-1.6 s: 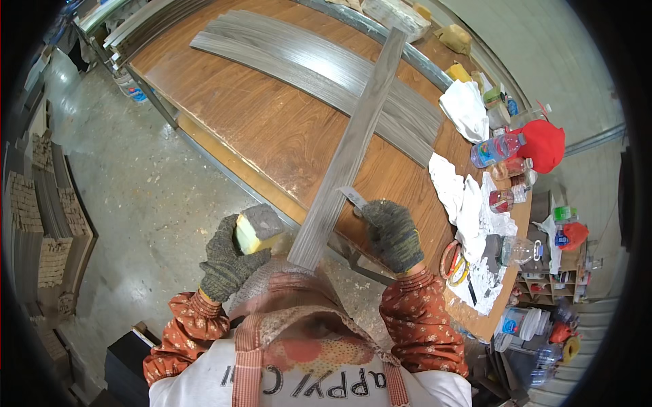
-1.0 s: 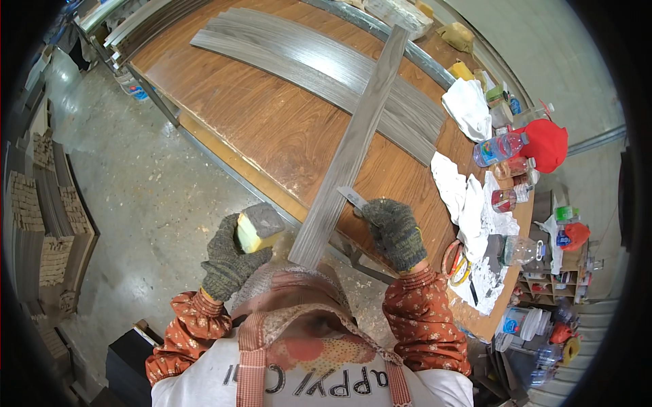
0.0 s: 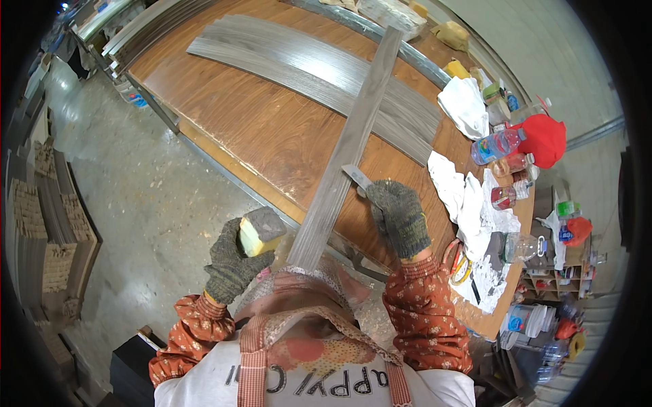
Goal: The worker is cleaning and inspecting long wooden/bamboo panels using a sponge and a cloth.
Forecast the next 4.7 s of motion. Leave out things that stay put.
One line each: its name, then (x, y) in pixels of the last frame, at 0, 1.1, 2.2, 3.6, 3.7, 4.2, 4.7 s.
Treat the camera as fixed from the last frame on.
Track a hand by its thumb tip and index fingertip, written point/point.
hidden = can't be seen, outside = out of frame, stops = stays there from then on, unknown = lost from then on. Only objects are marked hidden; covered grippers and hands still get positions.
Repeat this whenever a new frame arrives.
long grey wood-grain panel: (351, 146) (351, 148) (434, 98) stops
yellow sponge with grey face: (262, 231) (249, 232) (257, 200) (482, 203) (483, 209) (485, 188) (485, 188)
small metal scraper blade: (357, 176) (358, 93) (275, 229) (506, 201) (512, 204) stops
left hand: (273, 256)/(246, 220) (265, 254)/(237, 222) (271, 228)/(252, 187) (484, 197)/(497, 188) (487, 202)/(498, 196) (472, 158)/(489, 150) (239, 270)/(241, 252)
right hand: (373, 201)/(366, 193) (363, 114)/(356, 118) (311, 265)/(307, 236) (518, 206)/(527, 197) (523, 213)/(534, 204) (514, 220)/(522, 207) (471, 230)/(479, 201)

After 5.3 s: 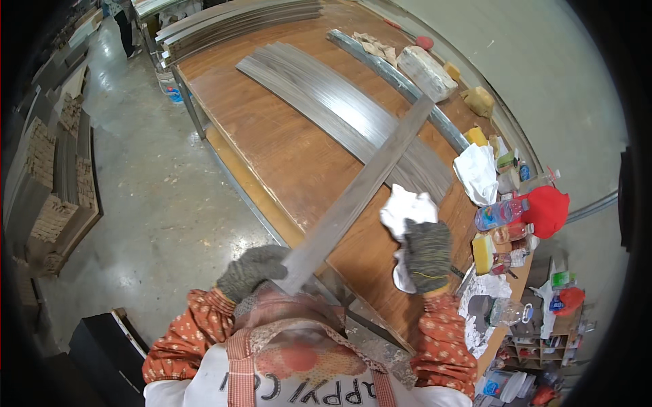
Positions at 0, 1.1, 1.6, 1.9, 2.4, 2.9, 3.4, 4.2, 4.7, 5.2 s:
long grey wood-grain panel: (364, 186) (316, 163) (297, 143) (315, 136) (362, 138) (345, 131) (329, 127) (332, 132) (333, 132) (337, 129)
yellow sponge with grey face: (483, 252) (483, 252) (483, 252) (483, 252) (483, 252) (485, 253) (386, 134) (298, 152) (230, 154) (280, 147)
white wiping cloth: (405, 216) (334, 136) (321, 114) (348, 122) (433, 207) (438, 224) stops
left hand: (282, 272)/(289, 255) (234, 191)/(238, 190) (231, 145)/(236, 144) (229, 138)/(236, 141) (206, 134)/(212, 140) (214, 126)/(223, 130) (233, 122)/(243, 127) (235, 136)/(246, 128) (230, 156)/(236, 130) (222, 140)/(228, 133)
right hand: (409, 242)/(409, 222) (318, 157)/(323, 148) (306, 132)/(310, 126) (323, 134)/(327, 135) (451, 235)/(461, 226) (516, 253)/(530, 238) (361, 144)/(413, 117) (282, 148)/(331, 122) (222, 162)/(255, 106) (259, 153)/(293, 116)

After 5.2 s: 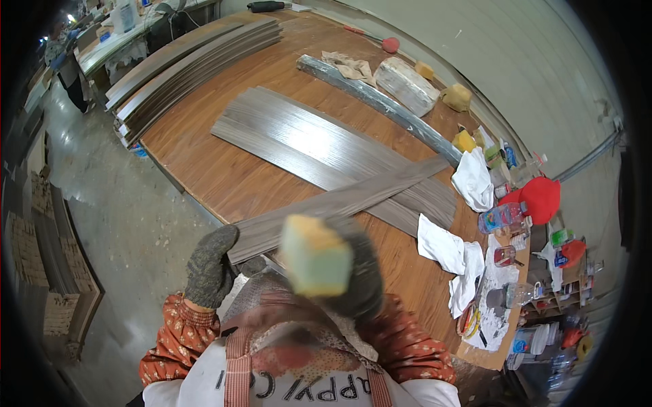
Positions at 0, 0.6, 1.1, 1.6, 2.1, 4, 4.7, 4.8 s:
long grey wood-grain panel: (351, 198) (321, 205) (293, 210) (276, 215) (193, 256) (344, 196) (281, 198) (271, 197)
yellow sponge with grey face: (315, 255) (356, 211) (371, 187) (427, 150) (244, 205) (491, 265) stops
white wiping cloth: (453, 259) (453, 259) (453, 259) (453, 259) (453, 259) (441, 219) (340, 175) (330, 175)
left hand: (232, 242)/(232, 227) (169, 264)/(188, 263) (148, 277)/(161, 283) (153, 277)/(158, 276) (185, 275)/(180, 250) (234, 278)/(234, 263) (215, 265)/(218, 252) (198, 263)/(204, 251)
right hand: (302, 277)/(326, 226) (339, 231)/(355, 194) (357, 208)/(388, 167) (417, 158)/(448, 136) (237, 245)/(248, 169) (463, 196)/(469, 182) (340, 179)/(338, 152) (337, 182)/(337, 153)

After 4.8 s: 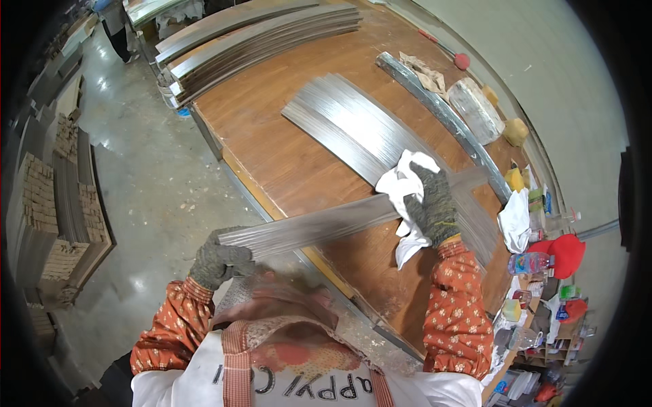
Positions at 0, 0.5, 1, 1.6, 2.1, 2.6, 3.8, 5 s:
long grey wood-grain panel: (362, 214) (348, 219) (285, 166) stops
white wiping cloth: (401, 190) (425, 267) (374, 226) (328, 196) (277, 160) (311, 177) (432, 276) (459, 312)
left hand: (246, 256)/(253, 242) (256, 157)/(247, 165) (266, 154)/(254, 139) (260, 157)/(247, 140) (255, 156)/(247, 145) (258, 155)/(251, 142) (252, 148)/(242, 136) (243, 134)/(233, 126)
right hand: (405, 198)/(412, 169) (449, 247)/(450, 238) (383, 231)/(387, 200) (330, 207)/(322, 185) (276, 162)/(274, 150) (316, 180)/(317, 166) (429, 271)/(440, 261) (472, 302)/(473, 300)

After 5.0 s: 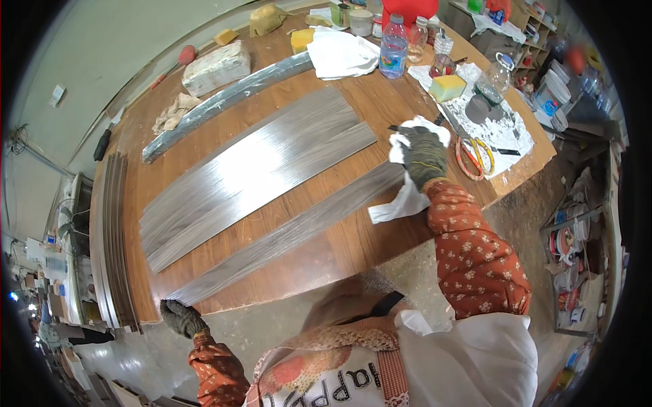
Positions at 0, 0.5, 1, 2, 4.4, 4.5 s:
white wiping cloth: (409, 163) (291, 222) (304, 212) (196, 288) (89, 253) (85, 207)
left hand: (167, 300)/(163, 301) (267, 252)/(237, 230) (315, 233)/(304, 210) (216, 293)/(196, 284) (123, 236)/(107, 219) (127, 178)/(113, 169)
right hand: (402, 143)/(402, 140) (310, 224)/(302, 185) (330, 205)/(324, 188) (339, 194)/(332, 182) (490, 90)/(494, 81) (485, 79)/(489, 68)

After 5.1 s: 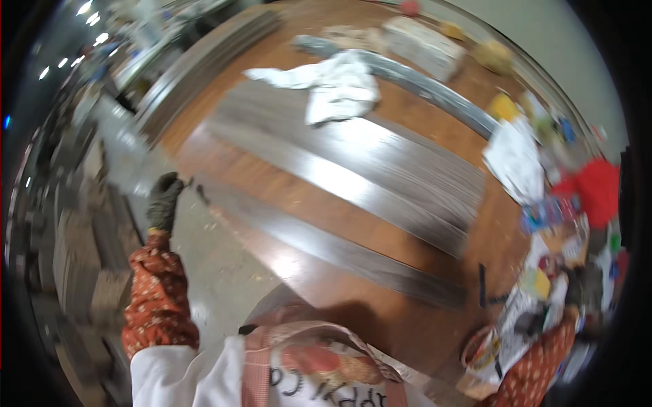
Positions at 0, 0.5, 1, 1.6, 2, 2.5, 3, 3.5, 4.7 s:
long grey wood-grain panel: (331, 247) (331, 247) (348, 249) (356, 253) (357, 252) (356, 252) (355, 252) (356, 251) (375, 257)
small metal scraper blade: hidden hidden (266, 241) (259, 243) (258, 244) (259, 242) (248, 239) (248, 236) (232, 228)
left hand: (169, 193)/(166, 184) (182, 180)/(173, 173) (186, 202)/(188, 189) (194, 204)/(191, 191) (195, 204)/(193, 191) (191, 204)/(190, 189) (191, 203)/(190, 187) (191, 203)/(190, 188) (190, 222)/(202, 214)
right hand: (575, 338)/(579, 332) (510, 277)/(503, 267) (269, 265)/(274, 251) (259, 266)/(269, 254) (259, 264)/(267, 256) (258, 266)/(267, 256) (251, 280)/(246, 251) (251, 281)/(245, 246) (235, 278)/(221, 249)

